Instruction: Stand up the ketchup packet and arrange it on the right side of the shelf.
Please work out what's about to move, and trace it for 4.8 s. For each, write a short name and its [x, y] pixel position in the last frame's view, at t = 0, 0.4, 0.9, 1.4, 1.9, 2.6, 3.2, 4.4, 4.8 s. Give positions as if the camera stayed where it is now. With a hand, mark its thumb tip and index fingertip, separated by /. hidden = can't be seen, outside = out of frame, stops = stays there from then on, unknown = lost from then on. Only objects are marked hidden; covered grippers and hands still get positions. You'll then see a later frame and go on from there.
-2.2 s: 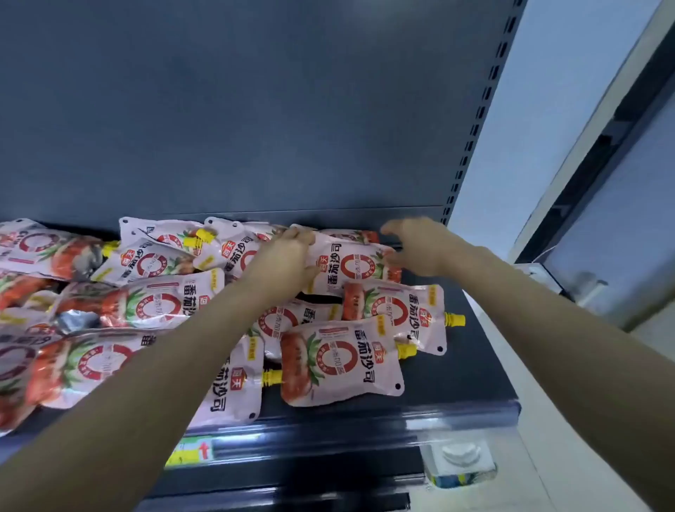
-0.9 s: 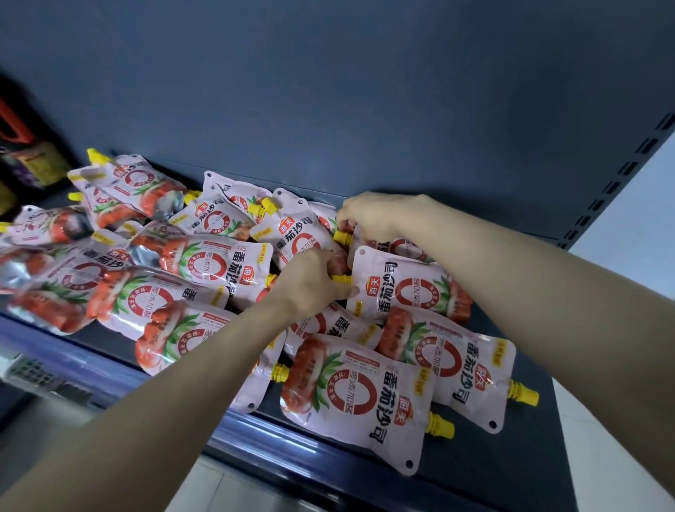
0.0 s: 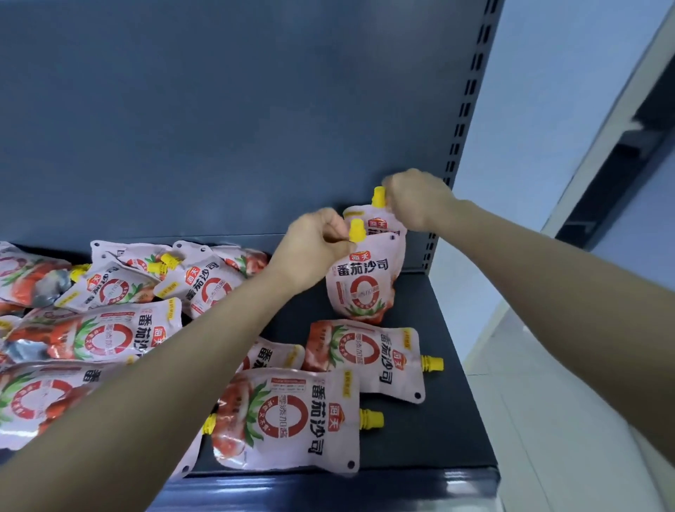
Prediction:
pink ketchup pouch: [378, 222] [366, 219] [360, 223] stops
pink ketchup pouch: [364, 277] [370, 277] [372, 279] [335, 275] stops
pink ketchup pouch: [367, 357] [367, 357] [367, 357] [367, 357] [368, 356] [361, 336] [374, 316] [349, 314] [349, 314]
pink ketchup pouch: [287, 419] [287, 419] [287, 419] [287, 419] [287, 419] [294, 424] [292, 419] [363, 387] [363, 387]
left hand: [352, 248]/[347, 243] [346, 250]/[345, 260] [354, 250]/[350, 248] [313, 352]/[316, 328] [240, 429]/[238, 389] [300, 420]/[316, 375] [331, 402]/[326, 383] [281, 305]/[290, 288] [143, 346]/[151, 337]
right hand: [402, 200]/[394, 202] [406, 204]/[402, 207] [428, 206]/[427, 202] [391, 364]/[402, 319] [392, 392]/[407, 326] [400, 309]/[406, 295] [367, 256]/[364, 252] [337, 219]/[339, 208] [235, 332]/[260, 316]

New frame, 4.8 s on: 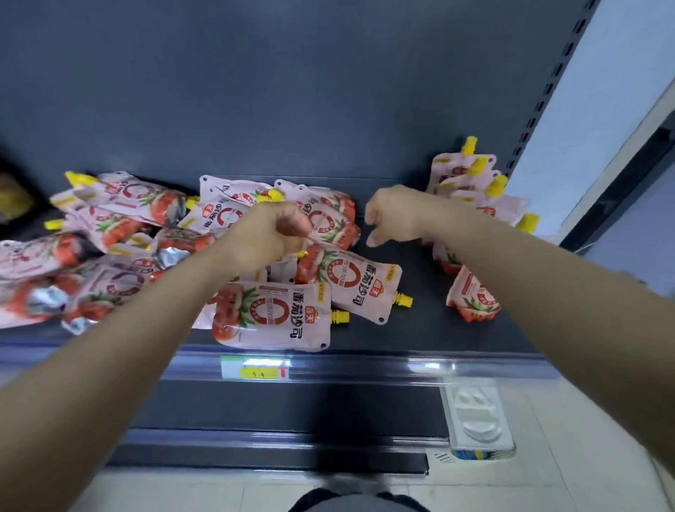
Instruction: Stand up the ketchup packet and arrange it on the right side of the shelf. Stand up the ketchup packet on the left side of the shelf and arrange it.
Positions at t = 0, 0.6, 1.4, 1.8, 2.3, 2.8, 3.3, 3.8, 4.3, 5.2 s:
pink ketchup pouch: [353, 280] [348, 280] [386, 258] [391, 255] [418, 253] [406, 235] [398, 246] stops
pink ketchup pouch: [274, 315] [274, 315] [292, 316] [306, 295] [377, 295] [377, 295] [378, 310] stops
left hand: [306, 244]/[312, 237] [245, 297]/[237, 274] [313, 314]/[312, 288] [334, 266]/[326, 263] [375, 262]/[368, 258] [370, 267]/[356, 262] [314, 206]/[313, 205] [279, 207]/[268, 204] [299, 217]/[266, 214] [282, 217]/[273, 221]
right hand: [365, 243]/[379, 235] [370, 297]/[385, 280] [389, 225]/[387, 213] [393, 232]/[393, 219] [424, 232]/[403, 219] [422, 224]/[403, 214] [387, 166]/[378, 161] [310, 178]/[288, 158] [307, 179]/[281, 182] [305, 181]/[292, 192]

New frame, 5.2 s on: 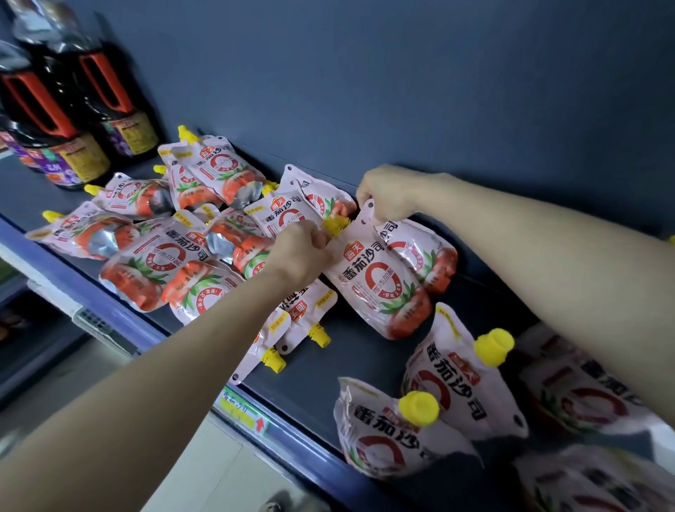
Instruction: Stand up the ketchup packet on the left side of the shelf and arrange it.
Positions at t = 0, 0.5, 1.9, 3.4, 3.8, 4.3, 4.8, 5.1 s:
pink ketchup pouch: [420, 251] [475, 253] [503, 223] stops
pink ketchup pouch: [377, 277] [420, 286] [463, 278] [53, 345] stops
pink ketchup pouch: [304, 308] [304, 308] [304, 308] [304, 308] [304, 308] [303, 287] [296, 277] [314, 294]
pink ketchup pouch: [221, 306] [221, 306] [221, 306] [221, 306] [221, 306] [224, 333] [204, 328] [191, 313]
left hand: [336, 246]/[321, 250] [412, 238]/[412, 242] [467, 261]/[452, 251] [172, 230]/[190, 193] [214, 307]/[250, 274] [227, 329]/[273, 292] [224, 323]/[230, 309] [221, 305]/[238, 301]
right hand: [383, 210]/[365, 216] [501, 231]/[523, 227] [567, 213]/[573, 216] [248, 206]/[235, 214] [279, 312]/[289, 306] [297, 328]/[320, 323] [304, 280]/[318, 267] [305, 219]/[330, 233]

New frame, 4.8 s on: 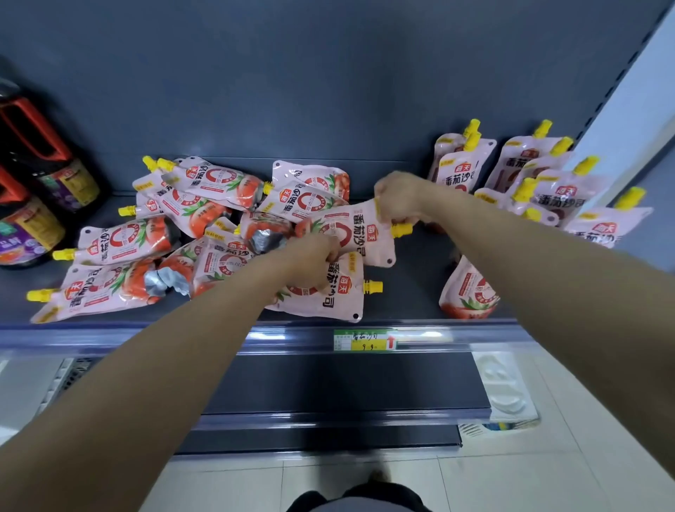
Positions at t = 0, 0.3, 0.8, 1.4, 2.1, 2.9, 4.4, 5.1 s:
pink ketchup pouch: [353, 232] [385, 230] [396, 241] [414, 225] [414, 228] [405, 240] stops
pink ketchup pouch: [325, 288] [315, 278] [345, 258] [381, 271] stops
pink ketchup pouch: [313, 178] [313, 178] [313, 178] [313, 178] [313, 178] [313, 178] [343, 191] [377, 178]
pink ketchup pouch: [303, 203] [303, 203] [303, 203] [303, 203] [303, 203] [303, 203] [320, 214] [340, 184]
left hand: [326, 285]/[335, 267] [328, 266]/[339, 257] [342, 238]/[331, 230] [382, 240]/[376, 234] [375, 248]/[377, 232] [269, 158]/[273, 117] [303, 206]/[262, 186] [327, 152]/[319, 153]
right hand: [382, 219]/[377, 212] [380, 169]/[388, 178] [395, 217]/[390, 209] [439, 218]/[433, 212] [423, 198]/[413, 194] [344, 132]/[335, 116] [307, 169]/[299, 173] [373, 138]/[362, 144]

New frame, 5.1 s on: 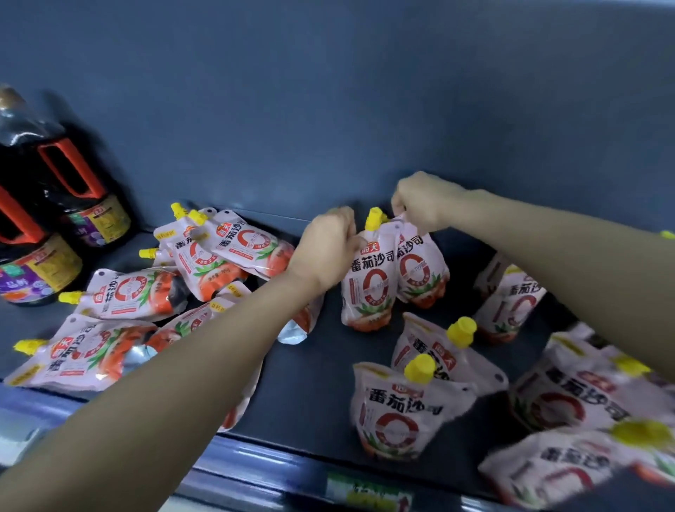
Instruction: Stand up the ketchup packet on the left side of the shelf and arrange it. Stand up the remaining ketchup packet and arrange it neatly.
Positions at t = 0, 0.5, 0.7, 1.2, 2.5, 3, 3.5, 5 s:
pink ketchup pouch: [420, 264] [424, 258] [425, 254] [418, 246] stops
pink ketchup pouch: [371, 277] [368, 287] [374, 285] [428, 289] [422, 298] stops
pink ketchup pouch: [248, 243] [248, 243] [248, 243] [248, 243] [248, 243] [248, 243] [257, 249] [374, 237]
pink ketchup pouch: [301, 319] [301, 319] [301, 319] [301, 319] [301, 319] [301, 319] [301, 319] [303, 305]
left hand: [362, 236]/[351, 238] [368, 262]/[348, 269] [373, 261]/[350, 270] [429, 271]/[415, 277] [217, 194]/[206, 137] [144, 253]/[142, 218] [130, 263]/[135, 239] [315, 277]/[309, 262]
right hand: [422, 221]/[408, 225] [431, 227]/[448, 231] [437, 230]/[457, 236] [484, 236]/[477, 239] [272, 184]/[275, 159] [230, 233]/[212, 220] [212, 243]/[191, 219] [383, 192]/[382, 199]

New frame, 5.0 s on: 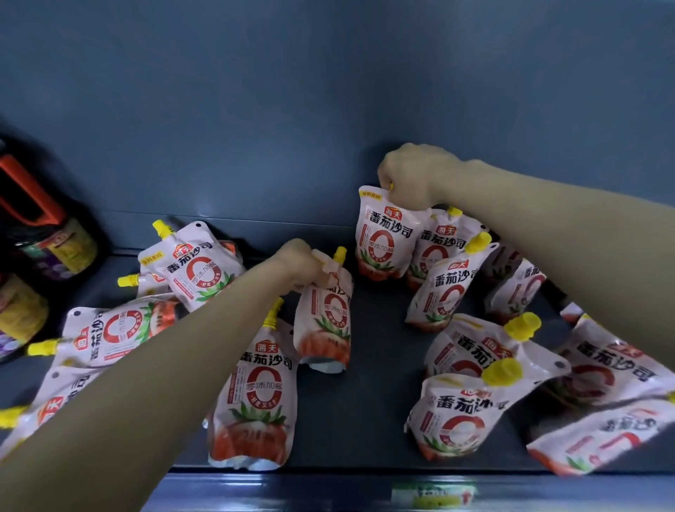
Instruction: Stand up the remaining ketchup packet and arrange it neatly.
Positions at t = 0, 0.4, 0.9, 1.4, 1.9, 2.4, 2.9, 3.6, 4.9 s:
pink ketchup pouch: [385, 234] [377, 238] [381, 232] [364, 224] stops
pink ketchup pouch: [325, 315] [336, 287] [360, 290] [348, 289] stops
pink ketchup pouch: [256, 393] [256, 393] [256, 393] [256, 393] [256, 393] [257, 396] [262, 400] [328, 361] [359, 321]
pink ketchup pouch: [202, 373] [202, 373] [202, 373] [202, 373] [202, 373] [202, 373] [206, 378] [252, 368] [342, 394]
left hand: [333, 284]/[321, 268] [336, 261]/[332, 252] [354, 274]/[351, 269] [330, 253]/[323, 225] [196, 322]/[188, 295] [192, 358]/[194, 334] [213, 364]/[210, 345] [255, 364]/[244, 330] [331, 371]/[318, 373]
right hand: [399, 189]/[396, 196] [375, 207]/[368, 201] [393, 204]/[379, 195] [367, 187]/[358, 174] [252, 299]/[252, 267] [264, 365]/[254, 318] [266, 362]/[265, 334] [333, 316]/[330, 296] [397, 295]/[388, 289]

